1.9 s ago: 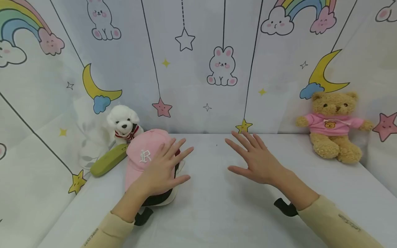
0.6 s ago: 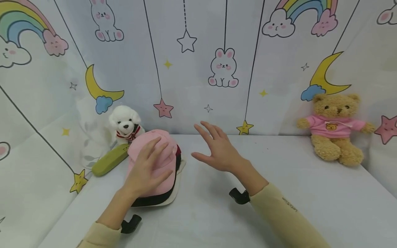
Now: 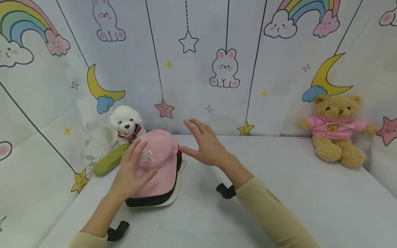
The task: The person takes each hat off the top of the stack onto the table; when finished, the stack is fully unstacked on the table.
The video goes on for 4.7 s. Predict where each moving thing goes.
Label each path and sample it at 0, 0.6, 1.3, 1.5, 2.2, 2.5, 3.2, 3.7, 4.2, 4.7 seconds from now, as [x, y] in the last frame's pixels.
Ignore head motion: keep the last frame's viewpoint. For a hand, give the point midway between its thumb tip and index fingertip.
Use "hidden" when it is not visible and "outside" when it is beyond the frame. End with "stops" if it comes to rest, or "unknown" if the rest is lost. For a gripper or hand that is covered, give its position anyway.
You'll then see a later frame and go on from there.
left hand: [151, 158] [137, 157] [129, 159] [128, 160] [129, 163] [130, 164] [132, 169] stops
right hand: [184, 135] [176, 134] [170, 137] [169, 137] [168, 140] [167, 140] stops

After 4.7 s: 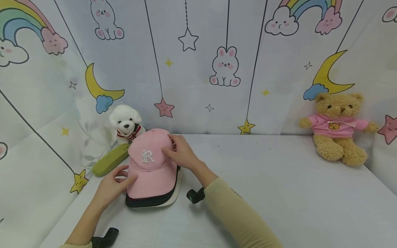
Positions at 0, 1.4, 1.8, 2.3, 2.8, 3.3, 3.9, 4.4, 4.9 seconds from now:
pink baseball cap: [151, 162] [152, 157] [152, 156] [155, 153] [161, 150] [167, 148] [172, 145] [178, 144] [186, 143]
left hand: [133, 172] [133, 167] [133, 164] [136, 162] [141, 159] [148, 156] [153, 154] [159, 152] [166, 150]
right hand: [165, 142] [165, 135] [166, 133] [169, 130] [175, 128] [181, 126] [186, 124] [193, 122] [201, 121]

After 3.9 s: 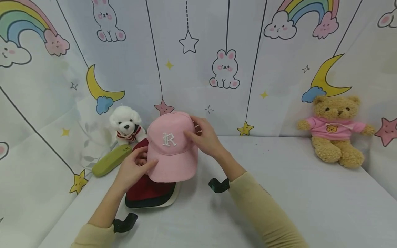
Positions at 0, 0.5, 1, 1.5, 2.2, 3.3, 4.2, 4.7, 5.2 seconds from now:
pink baseball cap: [172, 146] [178, 145] [185, 144] [191, 143] [197, 145] [204, 150] [205, 153] stops
left hand: [153, 154] [159, 152] [166, 151] [172, 150] [180, 151] [187, 158] [190, 163] [192, 165] [193, 166]
right hand: [186, 125] [193, 123] [201, 123] [207, 123] [215, 125] [219, 131] [221, 136] [222, 138] [222, 139]

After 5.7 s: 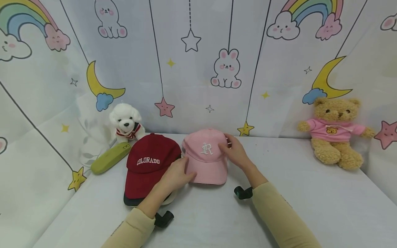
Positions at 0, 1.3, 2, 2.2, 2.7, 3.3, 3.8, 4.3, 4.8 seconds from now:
left hand: [193, 166] [188, 157] [181, 158] [178, 158] [174, 160] [171, 161] [166, 162] [161, 162] [159, 163]
right hand: [222, 140] [215, 139] [206, 148] [206, 148] [207, 147] [207, 146] [208, 144] stops

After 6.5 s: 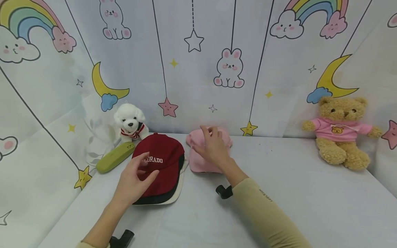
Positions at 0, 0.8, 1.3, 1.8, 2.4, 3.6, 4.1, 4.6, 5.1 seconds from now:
left hand: [153, 164] [146, 164] [144, 164] [140, 164] [138, 165] [137, 171] stops
right hand: [197, 136] [190, 135] [186, 135] [180, 137] [176, 137] [169, 139] [165, 140] [166, 143] [167, 144]

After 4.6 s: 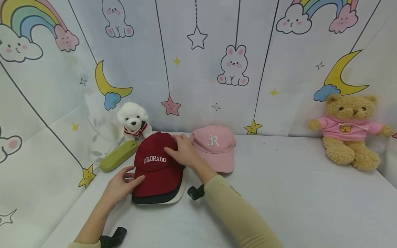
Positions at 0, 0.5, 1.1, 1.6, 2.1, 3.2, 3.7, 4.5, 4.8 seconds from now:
dark red Colorado cap: [158, 164] [158, 164] [158, 163] [157, 161] [156, 156] [162, 149] [167, 146] [180, 142] [186, 140]
left hand: [139, 172] [139, 173] [139, 172] [138, 170] [137, 166] [143, 157] [148, 155] [161, 151] [167, 149]
right hand: [169, 143] [170, 143] [169, 141] [168, 137] [167, 133] [176, 126] [183, 124] [196, 121] [203, 120]

